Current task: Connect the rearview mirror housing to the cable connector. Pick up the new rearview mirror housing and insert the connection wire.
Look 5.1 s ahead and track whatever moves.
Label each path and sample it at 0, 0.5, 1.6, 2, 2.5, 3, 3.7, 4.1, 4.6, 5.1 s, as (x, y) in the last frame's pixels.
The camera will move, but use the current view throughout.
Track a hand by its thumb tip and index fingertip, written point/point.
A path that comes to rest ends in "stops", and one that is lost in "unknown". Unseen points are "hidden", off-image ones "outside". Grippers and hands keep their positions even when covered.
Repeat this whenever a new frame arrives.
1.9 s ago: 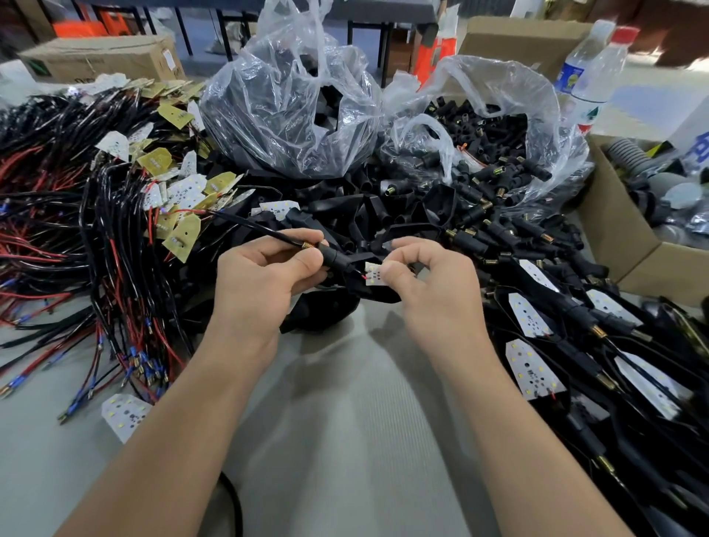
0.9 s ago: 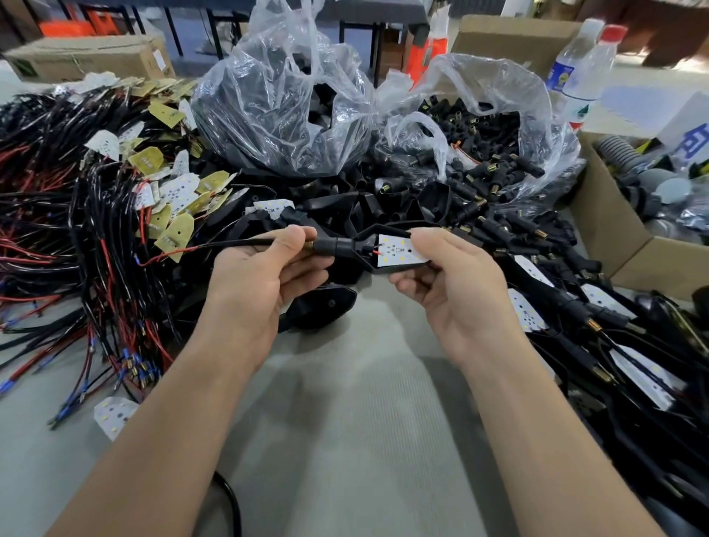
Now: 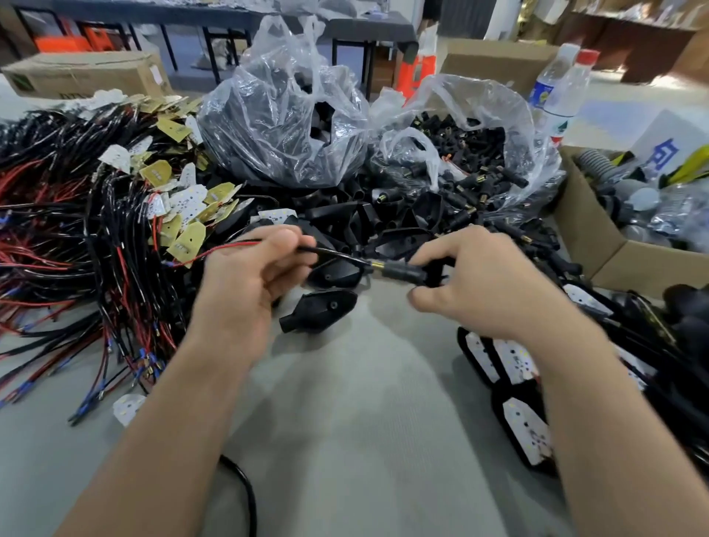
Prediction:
black mirror housing assembled with LED board and cable: (438, 273) (515, 273) stops
black plastic mirror housing: (336, 272) (336, 272) (340, 279) (343, 287) (338, 281) (334, 276) stops
black cable with red lead and LED board: hidden hidden hidden hidden hidden (169, 237) (301, 141) (397, 176) (440, 309) (378, 324)
black cylindrical connector with brass tip: hidden hidden (451, 243) (386, 267) (192, 209) (123, 216) (214, 246) (298, 279) (344, 390) (306, 389)
left hand: (292, 241)/(303, 236) (404, 483)/(476, 460) (330, 302)/(342, 272) (373, 292)/(365, 251) (203, 228)/(206, 209) (139, 231)/(122, 219) (234, 235)/(246, 233) (330, 279)/(328, 287) (391, 344)/(377, 354) (383, 312)/(376, 326)
right hand: (408, 295)/(408, 283) (584, 270)/(553, 300) (454, 281)/(459, 286) (386, 266)/(378, 258) (288, 267)/(268, 264) (157, 236)/(201, 239) (394, 32)/(398, 23) (477, 74)/(480, 67) (425, 226)/(406, 217) (389, 242)/(376, 234)

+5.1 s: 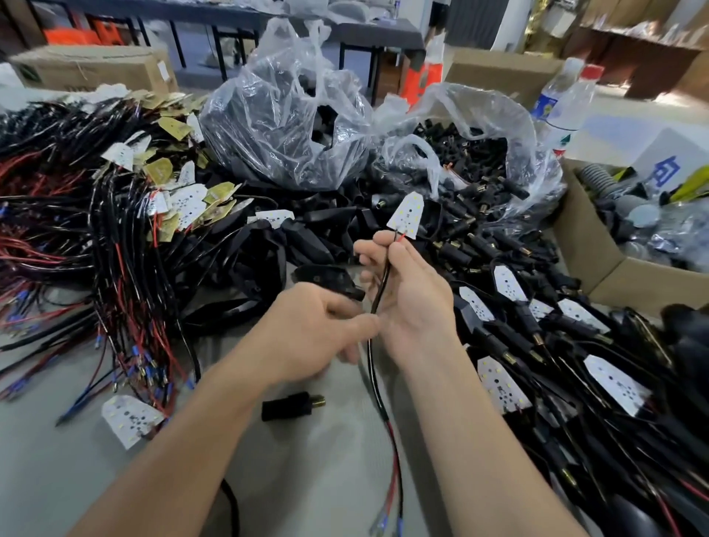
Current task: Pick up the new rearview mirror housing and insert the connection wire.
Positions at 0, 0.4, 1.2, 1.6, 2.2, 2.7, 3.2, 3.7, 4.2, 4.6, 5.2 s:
black plastic mirror housing: (327, 279) (327, 279) (345, 278) (353, 292) (365, 267) (331, 289) (350, 291) (343, 295) (347, 283) (359, 276) (232, 231)
black cable with red lead and LED board: (371, 332) (337, 297) (400, 250) (405, 242) (378, 251) (445, 226) (455, 236) (467, 233) (417, 238) (342, 215) (337, 276)
left hand: (377, 320)/(369, 334) (342, 275)/(342, 306) (333, 299)/(330, 270) (330, 266)/(331, 272) (380, 290)/(375, 259) (346, 275)/(359, 270) (362, 271)/(377, 267) (348, 269)/(362, 266) (341, 256)/(366, 273) (339, 263)/(381, 270) (208, 222)/(239, 218)
right hand: (386, 249)/(373, 241) (352, 285)/(336, 305) (395, 270)/(382, 265) (385, 284)/(374, 268) (368, 287)/(359, 290) (410, 255)/(404, 265) (412, 247)/(409, 253) (418, 247)/(416, 252) (366, 274)/(367, 289) (347, 279)/(367, 234) (401, 286)/(379, 285)

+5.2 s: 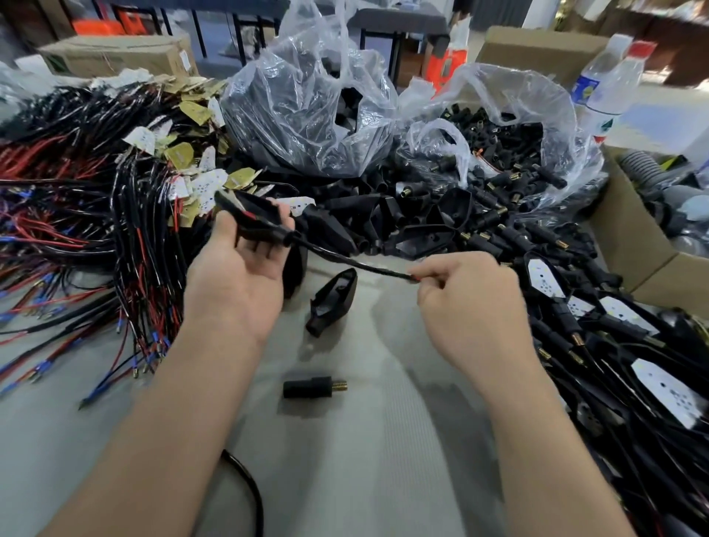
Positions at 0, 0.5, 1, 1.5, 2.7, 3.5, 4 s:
black plastic mirror housing: (253, 217) (313, 210) (316, 210) (310, 217) (330, 261) (367, 304) (376, 317)
black cable with red lead and LED board: (360, 266) (369, 296) (357, 283) (357, 279) (424, 264) (419, 230) (429, 235)
left hand: (228, 207)/(260, 203) (283, 210)/(329, 202) (288, 207)/(327, 197) (284, 213)/(316, 205) (330, 251)/(346, 244) (365, 337)/(393, 279) (386, 315)/(406, 303)
right hand: (428, 278)/(404, 277) (350, 294)/(365, 271) (362, 288)/(359, 301) (370, 281)/(340, 268) (396, 258)/(389, 247) (411, 253)/(408, 231) (411, 259)/(419, 241)

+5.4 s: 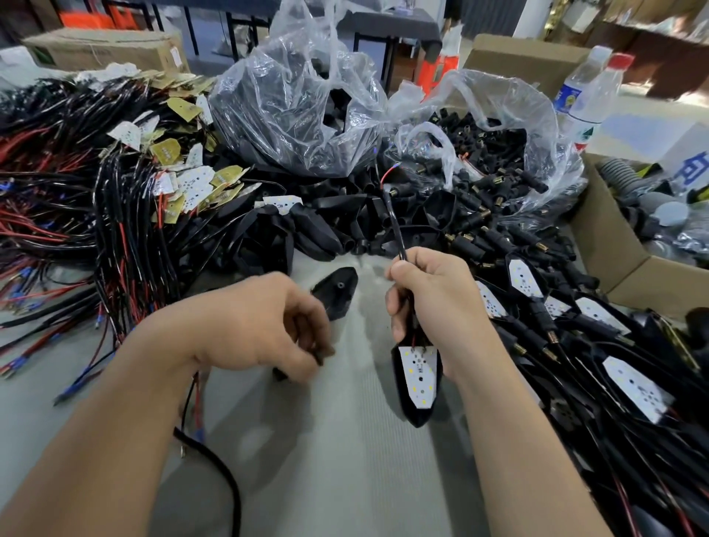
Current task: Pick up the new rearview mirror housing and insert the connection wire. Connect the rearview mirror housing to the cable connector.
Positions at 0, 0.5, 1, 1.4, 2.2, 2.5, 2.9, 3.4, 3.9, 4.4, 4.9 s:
black plastic mirror housing: (418, 376) (428, 408) (436, 420) (426, 472) (423, 487) (425, 487) (424, 487) (421, 487) stops
black cable with red lead and LED board: (401, 252) (378, 273) (328, 307) (328, 387) (343, 407) (345, 415) (335, 410) (332, 403) (328, 398) (320, 390) (308, 381)
black cylindrical connector with brass tip: (297, 365) (312, 276) hidden hidden (314, 245) (314, 239) (321, 250) (319, 246) (336, 254) (335, 249) (307, 237)
left hand: (310, 378)/(327, 356) (308, 262)/(331, 256) (283, 230)/(299, 240) (368, 296)/(366, 319) (307, 227)/(313, 219) (302, 219)/(310, 213) (317, 229)/(323, 225) (308, 224)/(318, 221) (327, 229)/(334, 232) (326, 228)/(331, 224) (292, 214)/(297, 212)
right hand: (398, 274)/(394, 290) (373, 286)/(357, 290) (360, 368)/(356, 377) (372, 253)/(345, 256) (360, 272)/(367, 281) (355, 280)/(360, 289) (367, 273)/(364, 271) (372, 260)/(374, 260) (373, 254)/(376, 255) (384, 253)/(374, 267) (326, 307)/(362, 296)

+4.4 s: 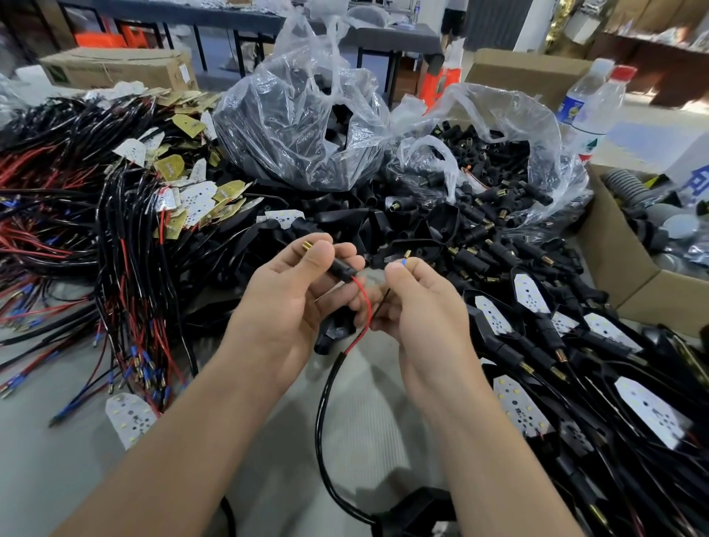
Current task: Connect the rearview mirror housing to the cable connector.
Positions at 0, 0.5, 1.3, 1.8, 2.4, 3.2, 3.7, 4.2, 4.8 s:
black cable with red lead and LED board: (321, 412) (308, 403) (327, 395) (325, 389) (293, 398) (300, 390) (307, 383) (305, 383) (307, 397)
black cylindrical connector with brass tip: (337, 267) (308, 255) (333, 270) (314, 276) (293, 292) (300, 277) (306, 272) (306, 272) (319, 279)
left hand: (327, 245)/(332, 241) (293, 232)/(299, 229) (297, 229)/(342, 247) (270, 236)/(306, 242) (264, 240)/(296, 253) (284, 245)/(304, 244) (283, 239)/(295, 243) (287, 237)/(299, 243) (305, 243)/(318, 245)
right hand: (387, 269)/(376, 284) (327, 326)/(363, 315) (345, 305)/(377, 291) (396, 255)/(378, 278) (320, 334)/(343, 359) (341, 299)/(339, 334) (348, 300)/(346, 323) (334, 315)/(349, 342) (332, 316)/(355, 350)

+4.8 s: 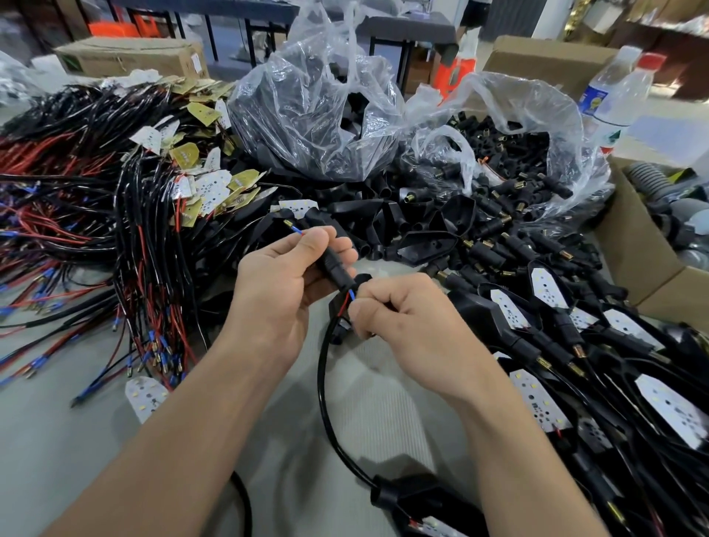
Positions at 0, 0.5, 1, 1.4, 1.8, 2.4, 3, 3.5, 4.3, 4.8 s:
black plastic mirror housing: (430, 509) (424, 513) (412, 510) (405, 508) (401, 511) (399, 511) (401, 535) (420, 530) outside outside
black cable with red lead and LED board: (321, 385) (328, 393) (314, 383) (304, 379) (318, 383) (323, 389) (339, 391) (345, 385) (326, 399) (340, 405)
black cylindrical connector with brass tip: (333, 268) (340, 271) (324, 262) (321, 259) (326, 261) (326, 263) (307, 309) (327, 315) (319, 319) (321, 353)
left hand: (320, 232)/(333, 234) (322, 237)/(335, 235) (308, 230)/(319, 228) (304, 225)/(315, 223) (310, 226)/(319, 222) (313, 226)/(330, 221) (299, 213)/(314, 216) (321, 225)/(326, 236) (314, 218)/(335, 232) (267, 208)/(284, 209)
right hand: (347, 305)/(370, 339) (357, 294)/(370, 330) (354, 295)/(351, 308) (354, 297)/(356, 292) (348, 288)/(349, 289) (337, 291)/(342, 304) (300, 328)/(301, 349) (317, 337)/(311, 348) (311, 332)/(296, 350) (324, 380)/(324, 386)

